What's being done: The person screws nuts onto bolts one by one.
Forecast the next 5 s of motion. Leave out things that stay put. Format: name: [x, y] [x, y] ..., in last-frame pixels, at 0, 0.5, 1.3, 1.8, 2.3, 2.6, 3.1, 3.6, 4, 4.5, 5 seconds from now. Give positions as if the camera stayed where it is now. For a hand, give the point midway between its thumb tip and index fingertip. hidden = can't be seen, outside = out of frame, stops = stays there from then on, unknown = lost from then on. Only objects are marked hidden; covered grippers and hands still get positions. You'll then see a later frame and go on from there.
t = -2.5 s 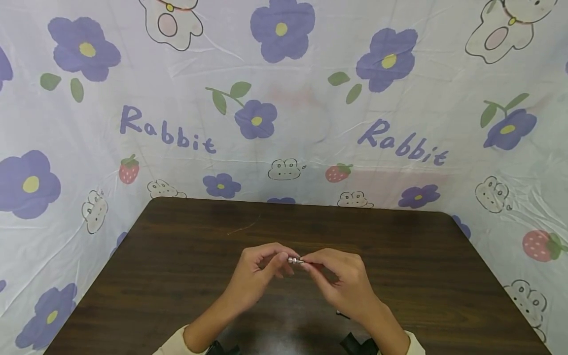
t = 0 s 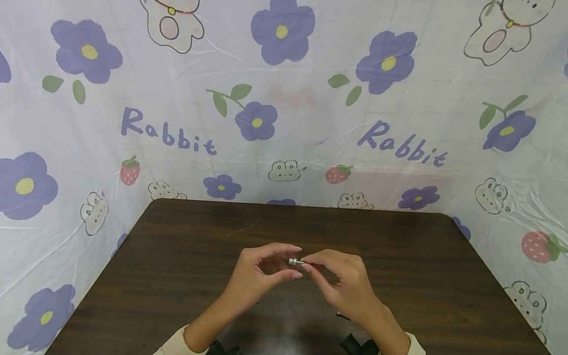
silver bolt with nut: [296, 261] [296, 262] [296, 261] [296, 262] [296, 261] [296, 260] [297, 261] [294, 262] [294, 264] [294, 271] [293, 278]
left hand: [301, 255] [299, 255] [298, 254] [298, 255] [298, 255] [296, 252] [298, 253] [295, 253] [298, 256] [297, 263] [297, 271]
right hand: [306, 257] [305, 256] [305, 257] [305, 257] [304, 257] [303, 254] [303, 256] [300, 257] [302, 258] [302, 263] [299, 269]

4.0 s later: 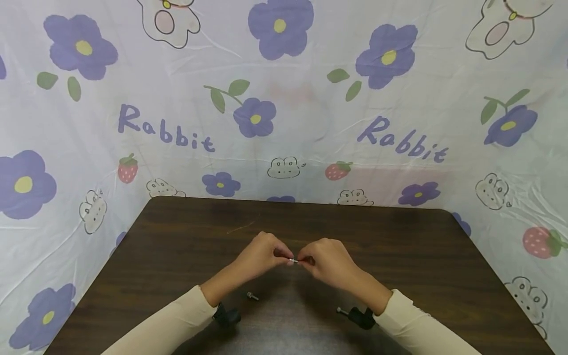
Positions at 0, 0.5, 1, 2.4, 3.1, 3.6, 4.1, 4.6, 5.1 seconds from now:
silver bolt with nut: [294, 261] [294, 269] [292, 276] hidden hidden hidden [293, 278] stops
left hand: [297, 254] [297, 261] [297, 268] [305, 265] [325, 283] [336, 291] [341, 298] [341, 301] [336, 298]
right hand: [302, 256] [302, 260] [299, 267] [319, 265] [341, 279] [355, 292] [360, 303] stops

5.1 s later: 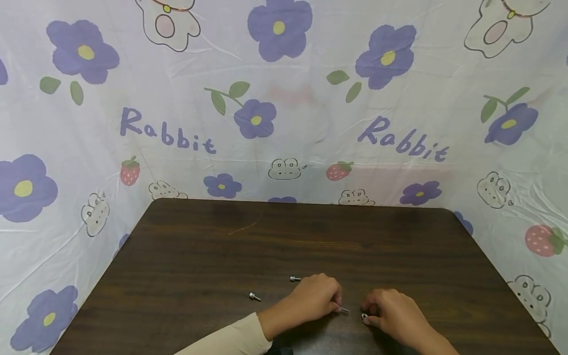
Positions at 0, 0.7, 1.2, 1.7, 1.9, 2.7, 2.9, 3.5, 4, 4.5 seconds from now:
silver bolt: [343, 310] [327, 297] [319, 288] [311, 275] [307, 268] [297, 246] [298, 242] [297, 241] [296, 237] [296, 235]
silver hex nut: [365, 317] [364, 315] [360, 306] [358, 292] [351, 283] [321, 253] [315, 245] [304, 242] [303, 238] [304, 235]
left hand: [338, 298] [326, 285] [317, 276] [310, 265] [307, 259] [297, 238] [297, 236] [296, 234] [294, 231] [295, 230]
right hand: [360, 307] [361, 308] [357, 295] [354, 281] [349, 275] [320, 249] [314, 242] [304, 239] [301, 234] [303, 233]

